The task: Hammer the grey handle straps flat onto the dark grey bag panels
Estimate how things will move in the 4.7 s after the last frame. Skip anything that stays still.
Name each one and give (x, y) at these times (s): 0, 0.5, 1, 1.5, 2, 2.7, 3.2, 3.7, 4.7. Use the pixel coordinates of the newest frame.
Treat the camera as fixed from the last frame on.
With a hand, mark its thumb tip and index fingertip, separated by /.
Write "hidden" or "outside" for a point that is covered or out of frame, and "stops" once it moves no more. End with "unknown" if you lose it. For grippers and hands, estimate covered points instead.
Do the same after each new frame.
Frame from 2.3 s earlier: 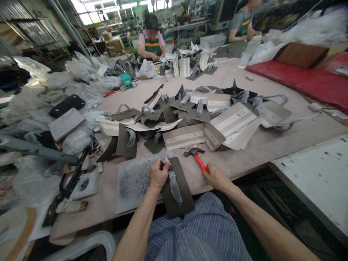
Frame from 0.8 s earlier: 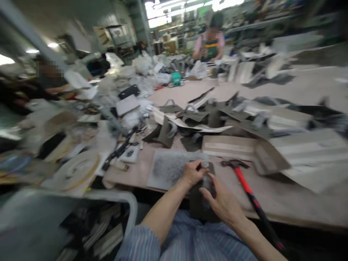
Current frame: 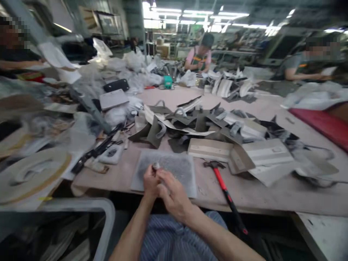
red-handled claw hammer: (223, 186) (223, 186) (223, 186) (223, 186) (223, 186) (223, 186) (224, 182) (233, 164) (223, 177)
small metal punch: (156, 167) (134, 157) (168, 156) (167, 157) (168, 156) (188, 157) (191, 162) stops
dark grey bag panel with handle: (209, 149) (209, 149) (209, 149) (201, 148) (188, 189) stops
left hand: (163, 167)/(161, 167) (142, 157)/(138, 158) (173, 158)/(169, 155) (173, 158)/(171, 158) (173, 156)/(168, 154) (192, 159)/(189, 157) (192, 164)/(194, 161) stops
right hand: (160, 186)/(155, 173) (147, 227)/(143, 200) (176, 186)/(172, 177) (210, 144)/(207, 145) (197, 195)/(192, 188) (199, 196)/(192, 188) (228, 189)/(228, 182) (233, 171)/(231, 179) (221, 183)/(221, 173)

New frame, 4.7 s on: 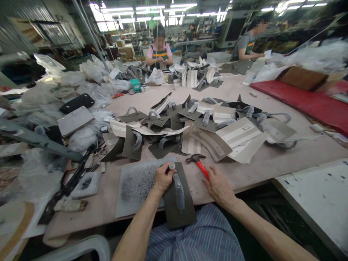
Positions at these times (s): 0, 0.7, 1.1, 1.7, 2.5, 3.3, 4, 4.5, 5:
red-handled claw hammer: (206, 173) (209, 177) (209, 177) (208, 176) (239, 131) (204, 180) stops
small metal punch: (172, 167) (149, 154) (168, 162) (169, 164) (173, 166) (173, 168) (149, 177) (150, 175) (141, 176)
dark grey bag panel with handle: (169, 132) (169, 132) (169, 132) (169, 132) (169, 132) (169, 132) (169, 132) (162, 133) (175, 183)
left hand: (174, 171)/(175, 167) (157, 156)/(152, 152) (174, 164)/(170, 160) (174, 166)/(172, 164) (175, 171)/(176, 168) (176, 171)/(175, 168) (155, 179)/(153, 175) (154, 177)/(152, 173) (146, 175)/(142, 171)
right hand: (205, 179)/(203, 169) (178, 181)/(181, 175) (172, 188)/(176, 180) (211, 181)/(213, 179) (226, 151)/(220, 156) (193, 185)/(187, 172) unknown

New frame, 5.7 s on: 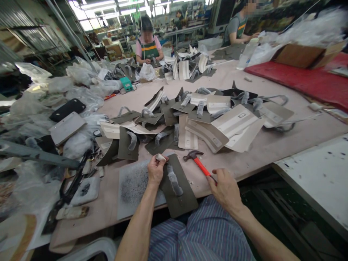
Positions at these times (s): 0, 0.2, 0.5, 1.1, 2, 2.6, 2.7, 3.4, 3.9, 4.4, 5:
red-handled claw hammer: (206, 172) (206, 172) (204, 175) (287, 89) (207, 170) (207, 170) (207, 170) (208, 169) (203, 163) (265, 111) (207, 170)
small metal punch: (160, 157) (162, 158) (166, 160) (167, 159) (165, 161) (156, 157) (162, 159) (165, 162) (169, 165) stops
dark grey bag panel with handle: (177, 186) (177, 185) (178, 186) (179, 185) (177, 186) (179, 188) (179, 190) stops
left hand: (164, 158)/(162, 157) (166, 159)/(164, 157) (168, 163)/(168, 159) (168, 163)/(170, 160) (170, 161)/(167, 158) (160, 157)/(156, 154) (168, 161)/(164, 157) (170, 164)/(169, 161) (170, 167)/(172, 165) (171, 168)/(172, 165) (172, 169)/(173, 168)
right hand: (209, 177)/(212, 175) (210, 180)/(212, 178) (200, 177)/(202, 179) (217, 143)/(205, 147) (178, 190)/(171, 189) (172, 178)/(176, 171) (172, 180)/(173, 174) (209, 175)/(212, 171) (202, 166)/(203, 175) (219, 153)/(211, 157) (206, 174)/(206, 171)

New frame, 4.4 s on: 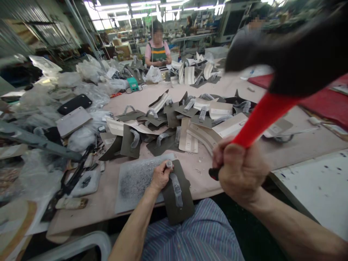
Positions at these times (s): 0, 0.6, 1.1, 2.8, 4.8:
red-handled claw hammer: (261, 120) (205, 173) (205, 176) stops
small metal punch: (169, 165) (169, 166) (149, 164) (74, 238) hidden
left hand: (170, 168)/(172, 165) (171, 169)/(172, 168) (154, 164)/(152, 163) (94, 226)/(94, 219) unknown
right hand: (218, 155)/(211, 158) (204, 177)/(205, 174) (180, 190)/(170, 188) (146, 201)/(146, 180) unknown

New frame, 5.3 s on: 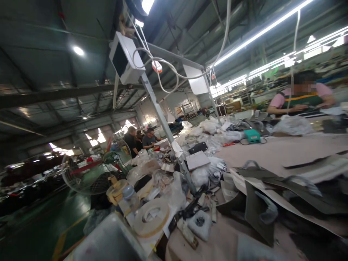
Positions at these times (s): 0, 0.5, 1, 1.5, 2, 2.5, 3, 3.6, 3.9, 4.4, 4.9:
small metal punch: hidden (270, 259) (269, 256) (285, 258) outside outside outside outside outside outside (319, 233)
dark grey bag panel with handle: (277, 193) (277, 193) (276, 188) outside outside outside outside outside outside outside outside

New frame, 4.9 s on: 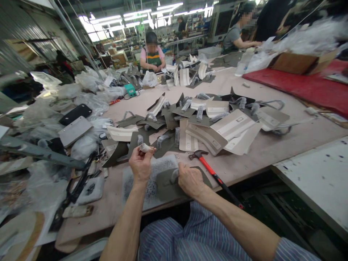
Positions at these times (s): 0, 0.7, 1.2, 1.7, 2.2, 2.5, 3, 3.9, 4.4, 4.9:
red-handled claw hammer: (210, 170) (210, 170) (210, 170) (208, 173) (185, 172) (202, 153) (204, 171) (196, 181) stops
small metal punch: (145, 148) (160, 163) (163, 166) (164, 167) (168, 170) (168, 169) (167, 170) (145, 177) (144, 176) (143, 175)
dark grey bag panel with handle: (181, 183) (178, 192) (175, 194) (176, 195) (177, 197) (176, 197) (175, 197) outside hidden hidden
dark grey bag panel with handle: (139, 141) (139, 141) (139, 141) (139, 141) (139, 141) (139, 141) (139, 141) (139, 141) (141, 148) (177, 180)
left hand: (153, 148)/(149, 147) (166, 164)/(163, 161) (167, 167)/(165, 165) (168, 169)/(168, 166) (169, 172)/(171, 170) (169, 173)/(171, 170) (169, 174)/(171, 172) (146, 176)/(151, 179) (148, 175)/(147, 174) (147, 175)/(144, 171)
right hand: (183, 174)/(181, 170) (171, 183)/(173, 172) (197, 174)/(198, 168) (208, 178)/(209, 179) (190, 174)/(195, 178) (195, 163)/(198, 169) (204, 174)/(204, 169) (114, 226)/(107, 215) (134, 147)/(134, 138) (171, 179)/(169, 168)

